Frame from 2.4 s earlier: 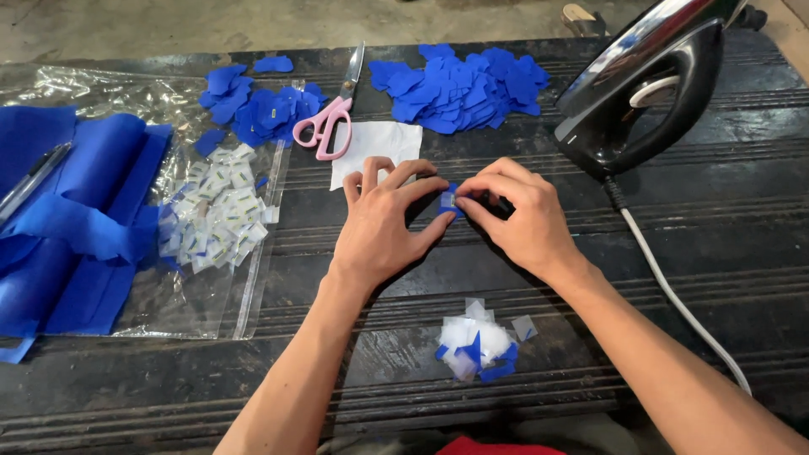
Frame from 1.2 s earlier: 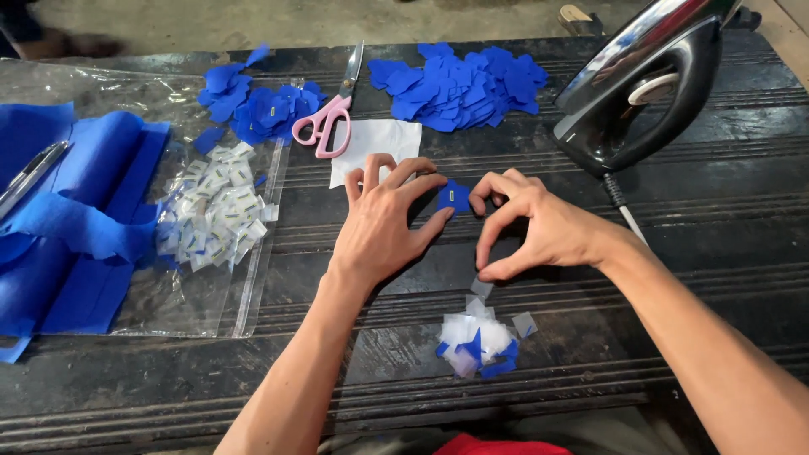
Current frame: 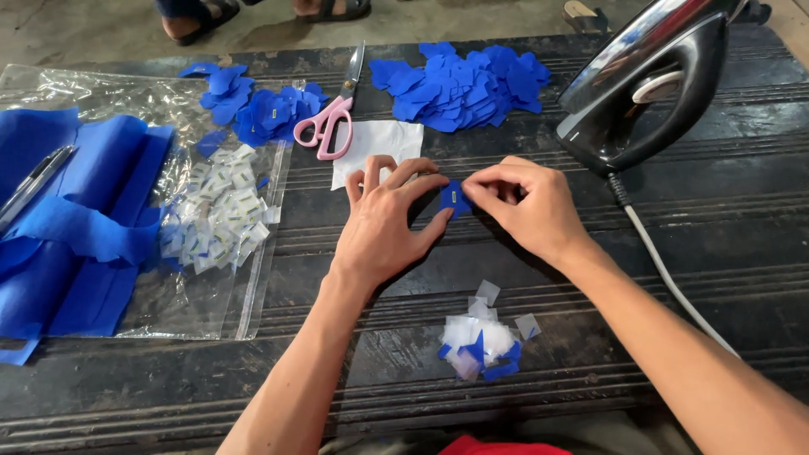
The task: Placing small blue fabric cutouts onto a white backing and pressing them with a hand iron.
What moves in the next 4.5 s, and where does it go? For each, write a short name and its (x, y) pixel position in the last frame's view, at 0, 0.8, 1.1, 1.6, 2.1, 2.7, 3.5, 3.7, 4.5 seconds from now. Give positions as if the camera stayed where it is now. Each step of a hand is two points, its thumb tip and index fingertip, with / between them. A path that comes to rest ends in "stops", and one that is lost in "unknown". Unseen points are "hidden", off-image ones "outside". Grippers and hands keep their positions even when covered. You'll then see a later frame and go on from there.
white pressing cloth: (378, 145) (395, 152) (450, 172) (458, 192) (459, 194) stops
black and chrome iron: (647, 83) (647, 83) (647, 83) (647, 83) (647, 83) (647, 83) (647, 83) (654, 74) (576, 131)
left hand: (444, 214)/(444, 185) (413, 178)/(411, 171) (447, 204)/(450, 201) (416, 185)/(416, 173) (430, 197)/(421, 187) (419, 190)/(419, 187) stops
right hand: (468, 189)/(464, 184) (466, 197)/(466, 180) (486, 182)/(488, 180) (491, 169)/(496, 187) (483, 179)/(501, 160) (482, 189)/(487, 176) (652, 114)/(694, 121) (662, 102)/(685, 102) (589, 93)/(593, 97)

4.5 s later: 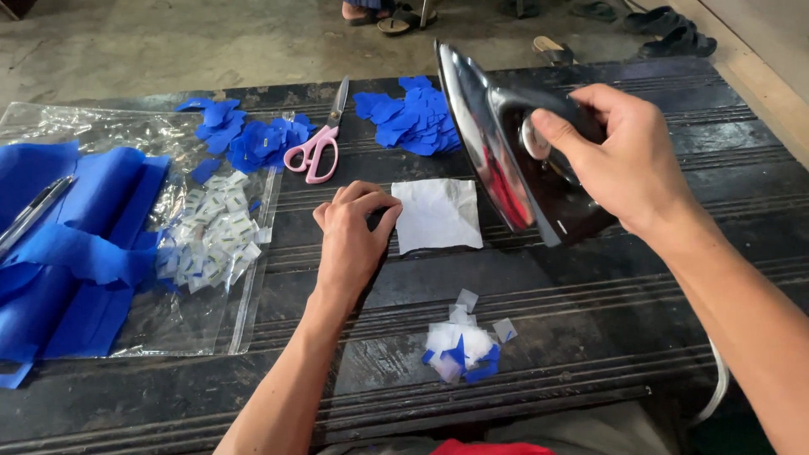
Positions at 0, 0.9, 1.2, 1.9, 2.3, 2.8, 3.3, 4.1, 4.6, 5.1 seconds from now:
white pressing cloth: (436, 215) (429, 217) (429, 215) (428, 215) (436, 215) (437, 215) (435, 214) (436, 211) (437, 211) (432, 185)
black and chrome iron: (531, 152) (531, 223) (529, 223) (524, 214) (540, 185) (569, 106) (582, 114) stops
left hand: (399, 210)/(402, 208) (400, 211)/(401, 211) (400, 209)/(401, 210) (399, 210)/(400, 211) (398, 210)/(401, 209) (399, 210)/(402, 211) (398, 208)/(400, 209) (410, 206)/(404, 200) (440, 253)/(430, 215) (410, 204)/(419, 200)
right hand: (538, 120)/(542, 123) (505, 199)/(537, 178) (501, 202)/(535, 190) (500, 194)/(529, 177) (516, 152)/(550, 155) (600, 74)/(605, 98) (631, 104)/(617, 128) (624, 133)/(655, 142) (499, 193)/(492, 179) (460, 216)/(449, 209)

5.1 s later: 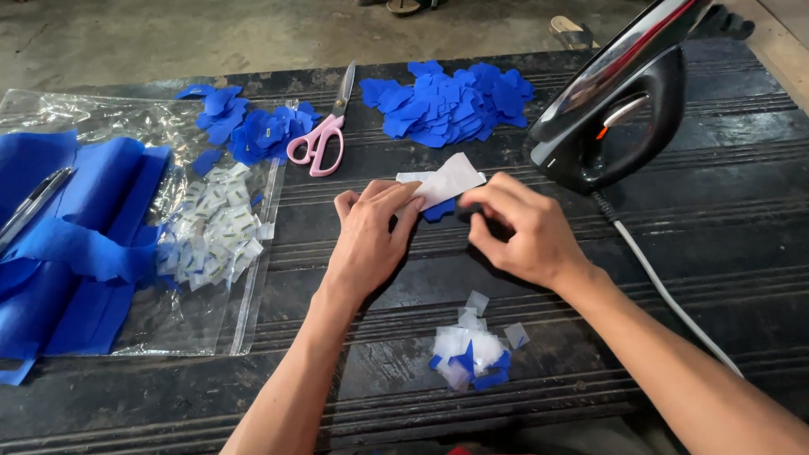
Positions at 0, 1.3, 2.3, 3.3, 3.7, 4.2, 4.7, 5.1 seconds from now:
white pressing cloth: (442, 181) (387, 180) (372, 172) stops
left hand: (419, 202)/(428, 197) (362, 200)/(373, 188) (437, 228)/(434, 207) stops
right hand: (472, 216)/(461, 208) (467, 217)/(462, 221) (450, 215)/(452, 211) (455, 216)/(453, 212) (457, 216)/(449, 210) (458, 221)/(451, 220) (464, 216)/(457, 213) (459, 215)/(455, 210)

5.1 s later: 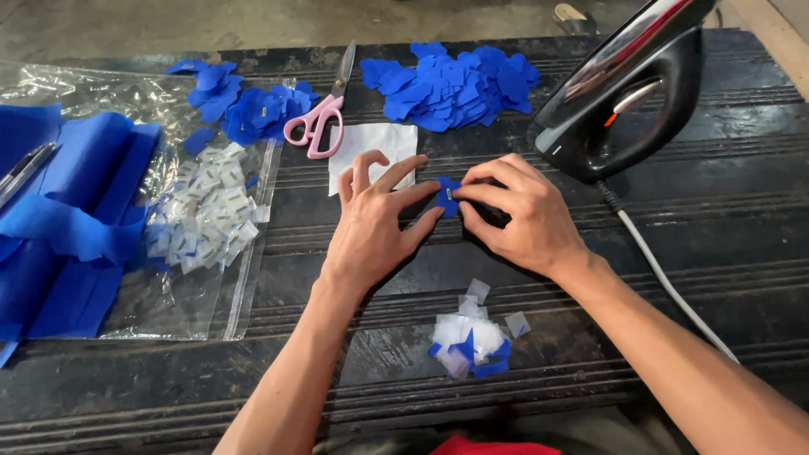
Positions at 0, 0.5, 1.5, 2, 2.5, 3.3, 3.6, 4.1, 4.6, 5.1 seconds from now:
small blue fabric cutout: (447, 197) (445, 195) (449, 185) (460, 192) (457, 192) (455, 196) (453, 197) (449, 195) (417, 156) (240, 95)
left hand: (436, 212)/(436, 188) (433, 210)/(433, 187) (458, 198)/(446, 161) (449, 196)/(448, 156) (457, 199)/(448, 157) (452, 193)/(444, 182) (450, 194)/(444, 183) (447, 192)/(442, 177) (400, 160)/(401, 150) (245, 102)/(243, 101)
right hand: (461, 199)/(458, 195) (457, 198)/(458, 188) (462, 189)/(467, 188) (463, 192)/(462, 153) (463, 189)/(455, 163) (466, 188)/(457, 177) (466, 188)/(457, 181) (465, 184)/(454, 176) (468, 178)/(464, 169) (468, 180)/(466, 172)

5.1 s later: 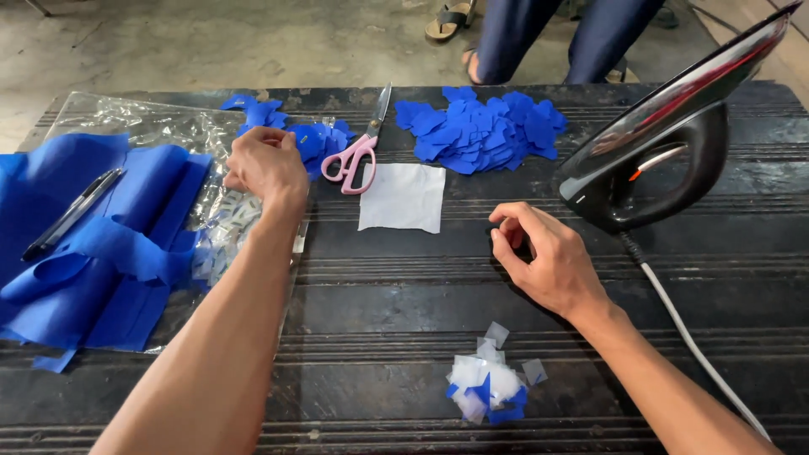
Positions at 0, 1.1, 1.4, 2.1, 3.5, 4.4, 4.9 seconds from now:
left hand: (290, 140)/(288, 140) (441, 171)/(441, 169) (434, 151)/(436, 156) (430, 157)/(437, 160) (475, 252)/(484, 244) (468, 249)/(484, 234) (469, 254)/(478, 246)

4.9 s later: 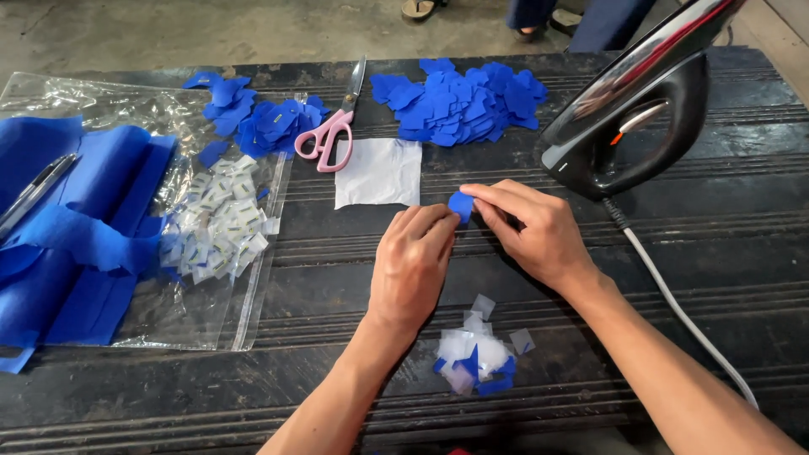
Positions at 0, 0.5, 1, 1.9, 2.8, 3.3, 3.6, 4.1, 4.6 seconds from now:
small blue fabric cutout: (461, 206) (453, 203) (450, 207) (449, 209) stops
left hand: (451, 225)/(460, 217) (449, 233)/(455, 230) (443, 226)/(450, 230) (445, 225)/(451, 224) (444, 225)/(447, 219) (444, 221)/(449, 221) (428, 217)/(439, 209) (304, 203)/(300, 192) (280, 229)/(279, 224)
right hand: (475, 199)/(458, 189) (463, 212)/(456, 209) stops

